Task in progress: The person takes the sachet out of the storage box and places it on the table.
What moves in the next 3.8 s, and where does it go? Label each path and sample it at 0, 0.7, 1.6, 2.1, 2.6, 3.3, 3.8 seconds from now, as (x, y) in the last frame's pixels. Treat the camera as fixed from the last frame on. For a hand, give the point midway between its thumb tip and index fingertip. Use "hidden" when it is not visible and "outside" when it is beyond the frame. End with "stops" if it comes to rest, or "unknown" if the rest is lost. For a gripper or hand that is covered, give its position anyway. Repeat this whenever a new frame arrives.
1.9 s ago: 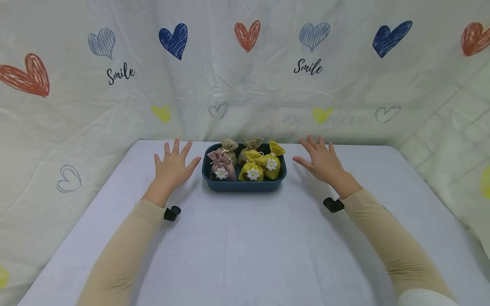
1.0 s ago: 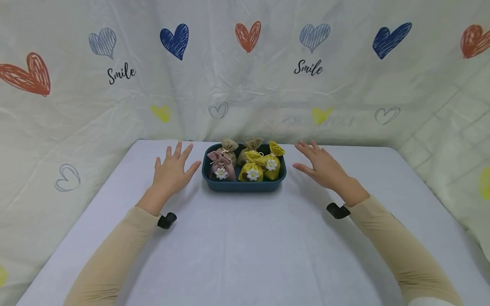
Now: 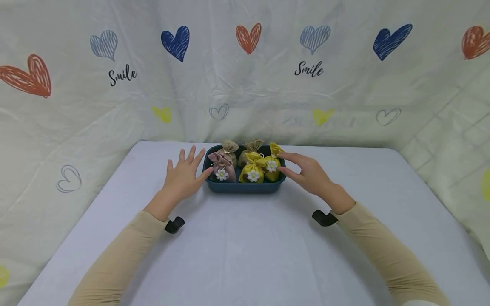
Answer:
right hand: (286, 164) (273, 165) (272, 166) (269, 170) (268, 167) (266, 163) (261, 167)

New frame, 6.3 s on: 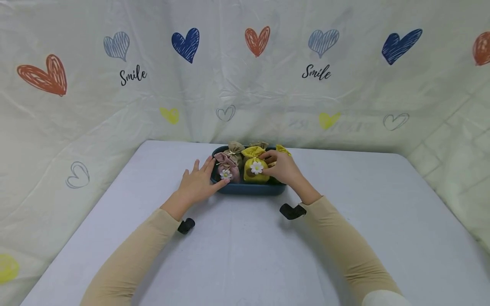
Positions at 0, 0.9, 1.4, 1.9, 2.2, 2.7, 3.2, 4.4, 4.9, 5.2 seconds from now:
yellow sachet with white flower: (256, 167) (266, 164) (277, 163) (289, 163) (294, 162) (308, 160) (320, 160) (335, 165) (341, 165) (343, 166)
right hand: (266, 166) (279, 163) (291, 163) (303, 163) (309, 163) (324, 160) (335, 161) (351, 167) (356, 167) (358, 167)

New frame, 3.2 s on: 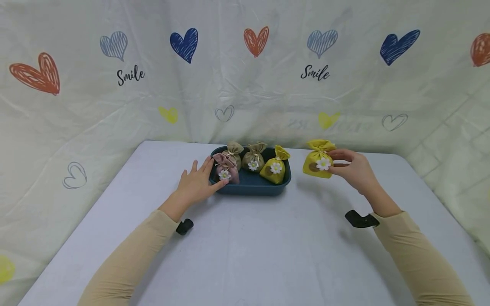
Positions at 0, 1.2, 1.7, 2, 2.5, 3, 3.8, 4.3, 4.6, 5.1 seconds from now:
yellow sachet with white flower: (318, 161) (334, 166) (340, 166) (342, 166) stops
right hand: (334, 161) (349, 167) (355, 167) stops

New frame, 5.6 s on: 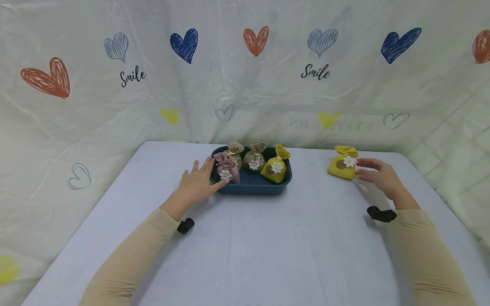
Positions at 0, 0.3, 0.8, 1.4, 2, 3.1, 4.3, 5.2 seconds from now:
right hand: (364, 165) (366, 162) (361, 159) (344, 158) (331, 158) (291, 161) (256, 169) (244, 168)

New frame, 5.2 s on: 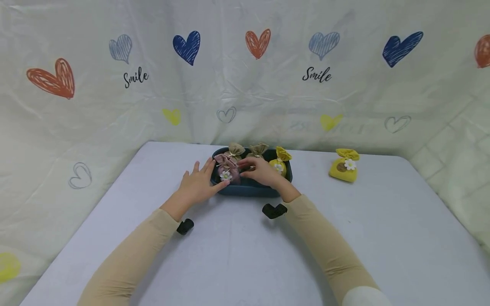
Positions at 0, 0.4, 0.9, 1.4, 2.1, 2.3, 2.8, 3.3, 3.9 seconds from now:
pink sachet with white flower: (227, 170) (227, 170) (228, 169) (227, 169) (227, 168) (228, 167) (233, 164) (238, 158) (244, 161)
right hand: (245, 169) (243, 168) (239, 169) (238, 170) (238, 167) (238, 166) (243, 161) (250, 155) (257, 158)

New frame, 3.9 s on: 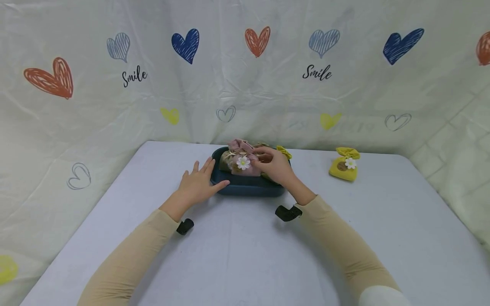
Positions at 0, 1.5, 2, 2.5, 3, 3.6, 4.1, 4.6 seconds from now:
pink sachet with white flower: (244, 160) (275, 164) (284, 165) (297, 164) (311, 163) (330, 160) (337, 159) (346, 158)
right hand: (258, 157) (290, 162) (301, 162) (315, 162) (329, 162) (348, 160) (357, 159) (366, 157)

